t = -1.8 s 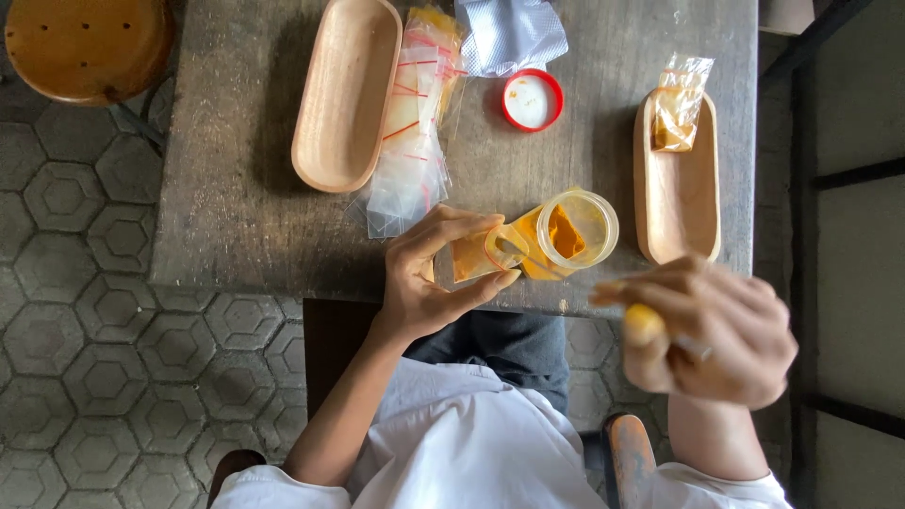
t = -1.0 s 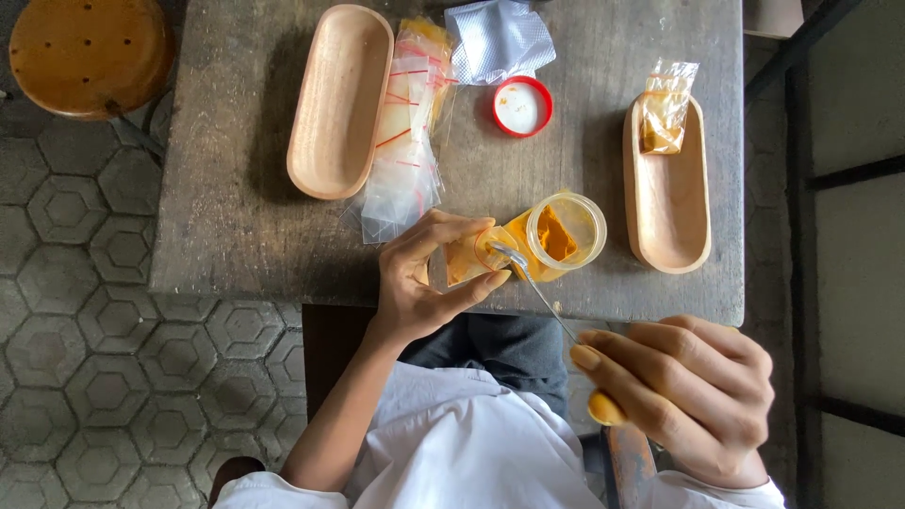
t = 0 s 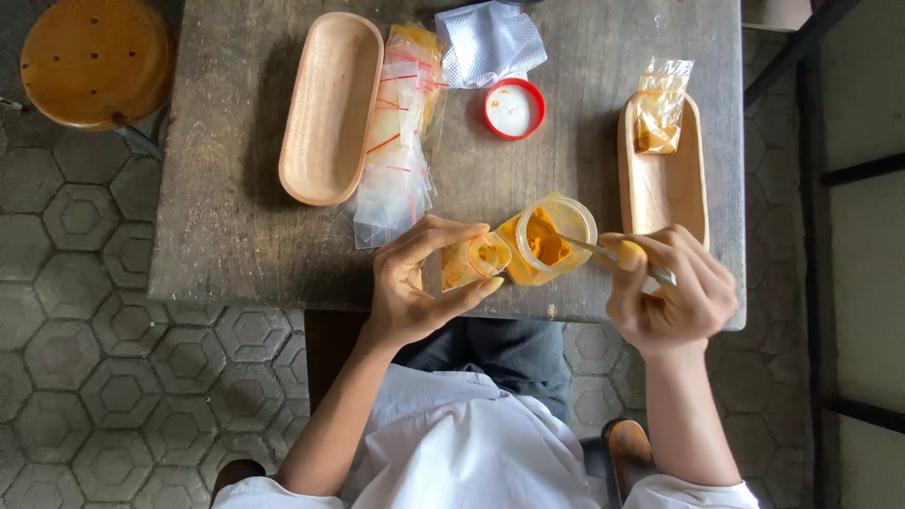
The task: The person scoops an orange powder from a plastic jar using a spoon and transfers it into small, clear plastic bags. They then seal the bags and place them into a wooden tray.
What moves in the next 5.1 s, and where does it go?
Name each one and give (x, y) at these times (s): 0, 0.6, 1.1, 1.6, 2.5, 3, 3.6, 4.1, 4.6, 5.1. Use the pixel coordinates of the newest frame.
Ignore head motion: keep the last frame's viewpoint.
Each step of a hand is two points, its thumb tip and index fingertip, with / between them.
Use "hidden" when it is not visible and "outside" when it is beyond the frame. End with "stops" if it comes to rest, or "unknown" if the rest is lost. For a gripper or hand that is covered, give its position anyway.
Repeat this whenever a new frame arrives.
metal spoon: (601, 253) (592, 249) (618, 180) (636, 155) stops
plastic jar of orange powder: (546, 240) (546, 240) (556, 183) (564, 164) stops
small clear zip bag: (474, 259) (477, 256) (440, 212) (495, 253) (533, 263) (526, 256) (520, 258) (529, 279) (529, 270) (527, 278)
left hand: (496, 281)/(481, 235) (498, 281)/(485, 229) (413, 191)/(471, 184) (472, 248)/(509, 237) (525, 272)/(528, 267) (537, 274)/(541, 251) (517, 265)/(525, 263) (524, 279)/(527, 279) (528, 286)/(530, 269) (521, 296)/(515, 237)
right hand: (629, 246)/(616, 246) (543, 281)/(615, 197) (554, 208)/(661, 139) (539, 262)/(532, 240) (547, 258)/(543, 259) (542, 261)/(543, 259) (546, 264)/(540, 258) (544, 274)/(539, 261) (527, 275)/(535, 273) (531, 279)/(533, 277)

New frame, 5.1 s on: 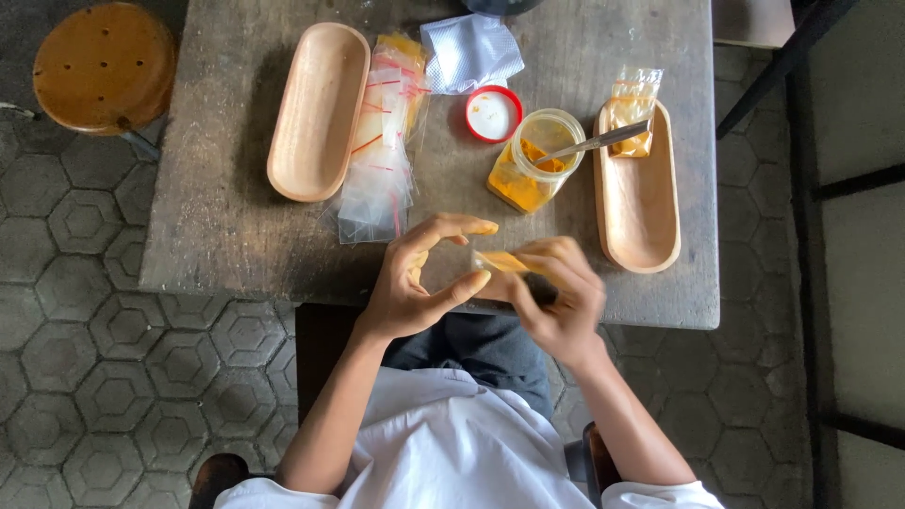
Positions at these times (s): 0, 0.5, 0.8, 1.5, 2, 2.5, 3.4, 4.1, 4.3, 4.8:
small clear zip bag: (501, 269) (498, 261) (508, 266) (507, 266) (515, 250) (508, 251) (504, 263) (506, 255) (507, 266) (501, 272)
left hand: (492, 283)/(488, 228) (490, 274)/(493, 235) (492, 264)/(496, 258) (490, 265)/(492, 253) (489, 265)/(482, 247) (503, 275)/(510, 251) (487, 264)/(494, 252) (481, 262)/(491, 235) (493, 275)/(498, 259) (486, 265)/(491, 255)
right hand: (504, 269)/(507, 267) (503, 268)/(506, 266) (509, 267)/(513, 268) (514, 259)/(518, 262) (532, 251)/(533, 255) (508, 265)/(508, 258) (502, 260)/(506, 259) (512, 246)/(518, 257) (507, 252)/(514, 260) (508, 258)/(514, 265)

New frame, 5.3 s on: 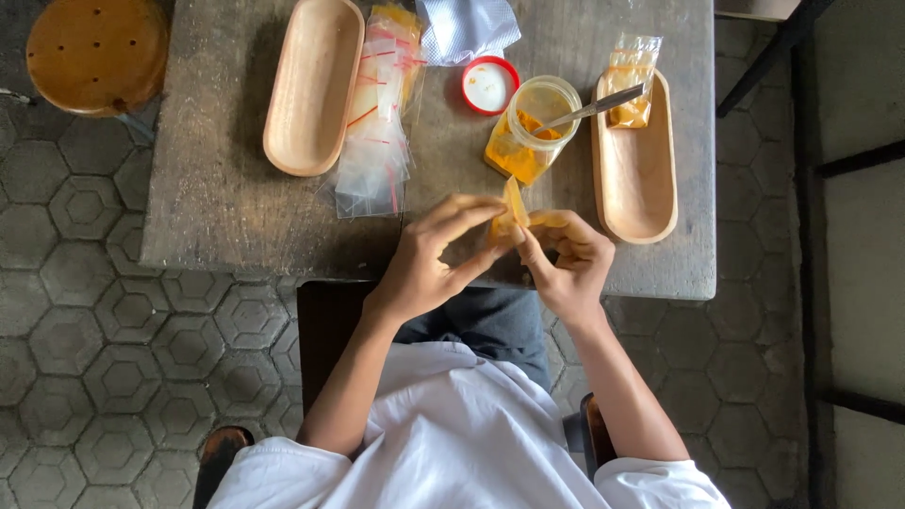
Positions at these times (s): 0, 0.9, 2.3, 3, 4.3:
small clear zip bag: (511, 211) (508, 232) (508, 229) (566, 234) (636, 95)
left hand: (506, 246)/(511, 212) (491, 235)/(500, 224) (505, 254)/(507, 220) (555, 238)/(557, 200) (661, 207)/(654, 146)
right hand: (508, 229)/(520, 220) (501, 231)/(509, 229) (519, 244)/(513, 228) (584, 233)/(586, 230) (663, 110)/(653, 116)

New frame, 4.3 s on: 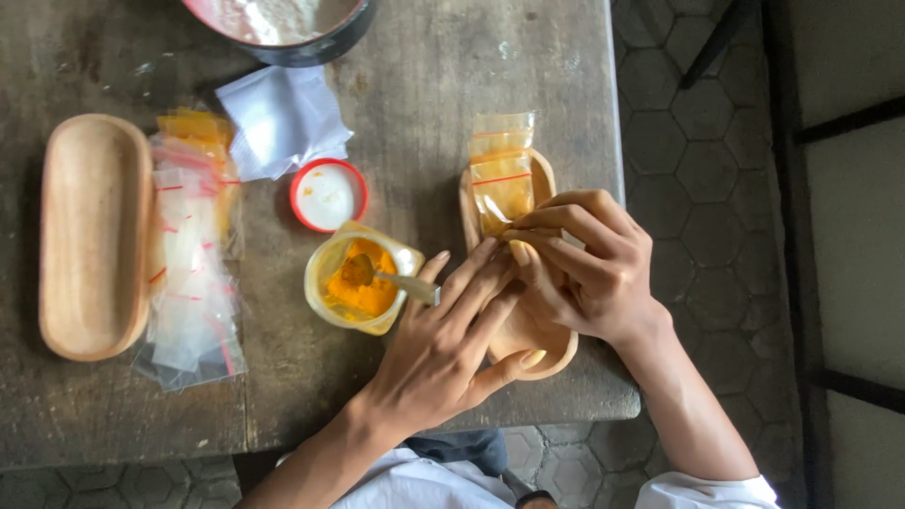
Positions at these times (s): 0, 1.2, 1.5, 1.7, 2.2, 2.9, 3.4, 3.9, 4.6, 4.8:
small clear zip bag: hidden hidden hidden hidden (205, 275) (213, 268) (213, 312) (284, 413) (292, 416) (305, 414)
left hand: (538, 354)/(526, 268) (211, 415)/(237, 436) (157, 398)/(183, 430) (128, 371)/(151, 395) (155, 331)/(175, 278) (186, 328)/(190, 279) (174, 394)/(163, 340) (271, 405)/(267, 358) (306, 448)/(306, 389) (316, 440)/(312, 411)
right hand: (518, 244)/(514, 239) (320, 405)/(254, 418) (313, 395)/(259, 411) (242, 363)/(185, 358) (189, 290)/(204, 238) (209, 294)/(218, 232) (255, 406)/(221, 350) (323, 465)/(304, 425) (340, 405)/(337, 399) (343, 408)/(342, 400)

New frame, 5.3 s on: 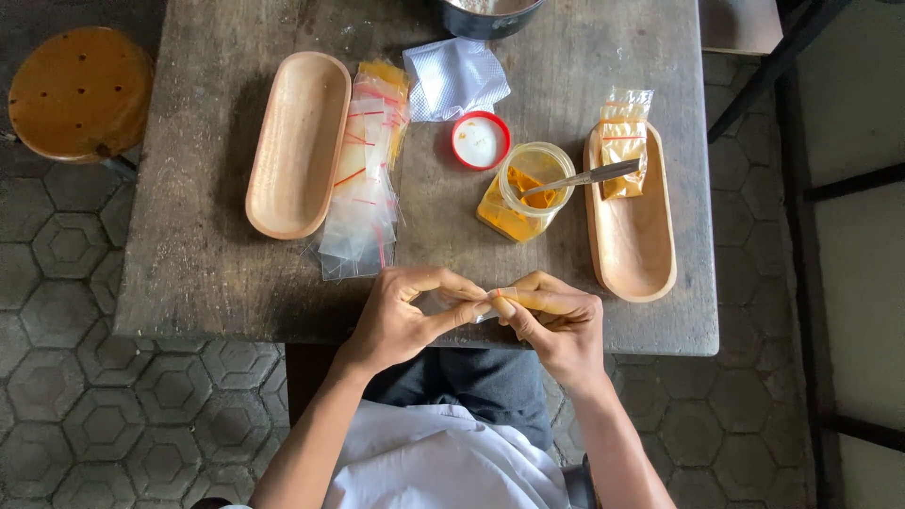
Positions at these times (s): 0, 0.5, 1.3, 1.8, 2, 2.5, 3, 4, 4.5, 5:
left hand: (487, 314)/(490, 298) (487, 310)/(486, 305) (494, 317)/(496, 290) (489, 304)/(488, 306) (491, 306)/(490, 306) (496, 337)/(486, 255) (503, 334)/(507, 281) (507, 326)/(508, 279) (502, 325)/(505, 287) (493, 320)/(488, 264)
right hand: (496, 306)/(491, 293) (509, 295)/(497, 316) (500, 301)/(496, 310) (509, 298)/(500, 314) (507, 302)/(500, 314) (505, 304)/(505, 306) (497, 300)/(500, 303) (498, 299)/(503, 302) (510, 292)/(504, 288) (520, 229)/(584, 176)

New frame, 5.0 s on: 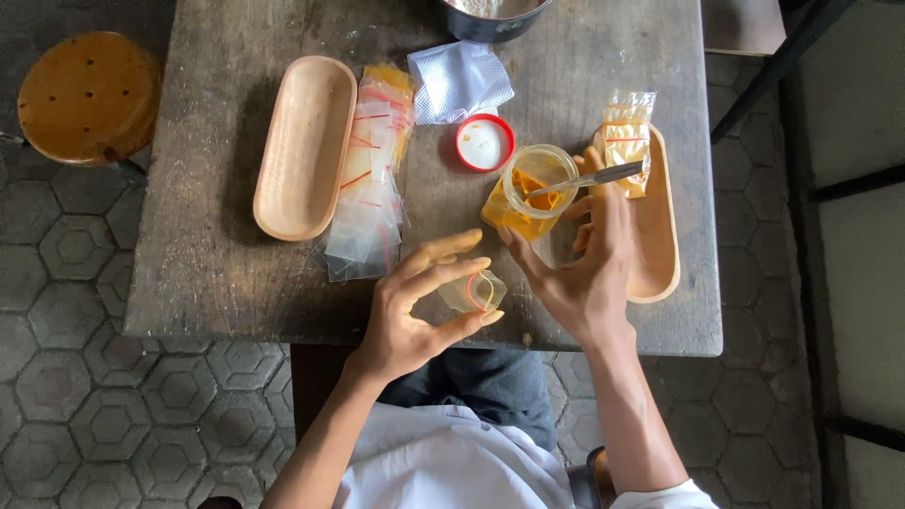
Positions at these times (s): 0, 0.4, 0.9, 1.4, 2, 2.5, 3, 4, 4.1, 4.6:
metal spoon: (584, 181) (574, 233) (559, 267) (543, 281) (564, 277) (616, 262) (594, 277) (659, 265) (654, 270) (601, 297)
plastic jar of orange powder: (532, 191) (520, 240) (516, 270) stops
small clear zip bag: (474, 291) (455, 303) (462, 315) (464, 310) (462, 312) (456, 311) (459, 311) (445, 310) (444, 309) (437, 309)
left hand: (494, 321)/(488, 265) (479, 336)/(470, 273) (478, 348)/(475, 291) (482, 346)/(483, 290) (483, 357)/(477, 290) (476, 343)/(465, 288) (483, 344)/(473, 289) (481, 335)/(462, 281) stops
right hand: (520, 230)/(583, 177) (493, 277)/(552, 194) (572, 267)/(560, 246) (547, 284)/(534, 263) (587, 259)/(562, 264) (677, 242)/(638, 247) (644, 251)/(617, 267) (756, 259)/(704, 259) (753, 263)/(710, 273) (680, 285)/(649, 301)

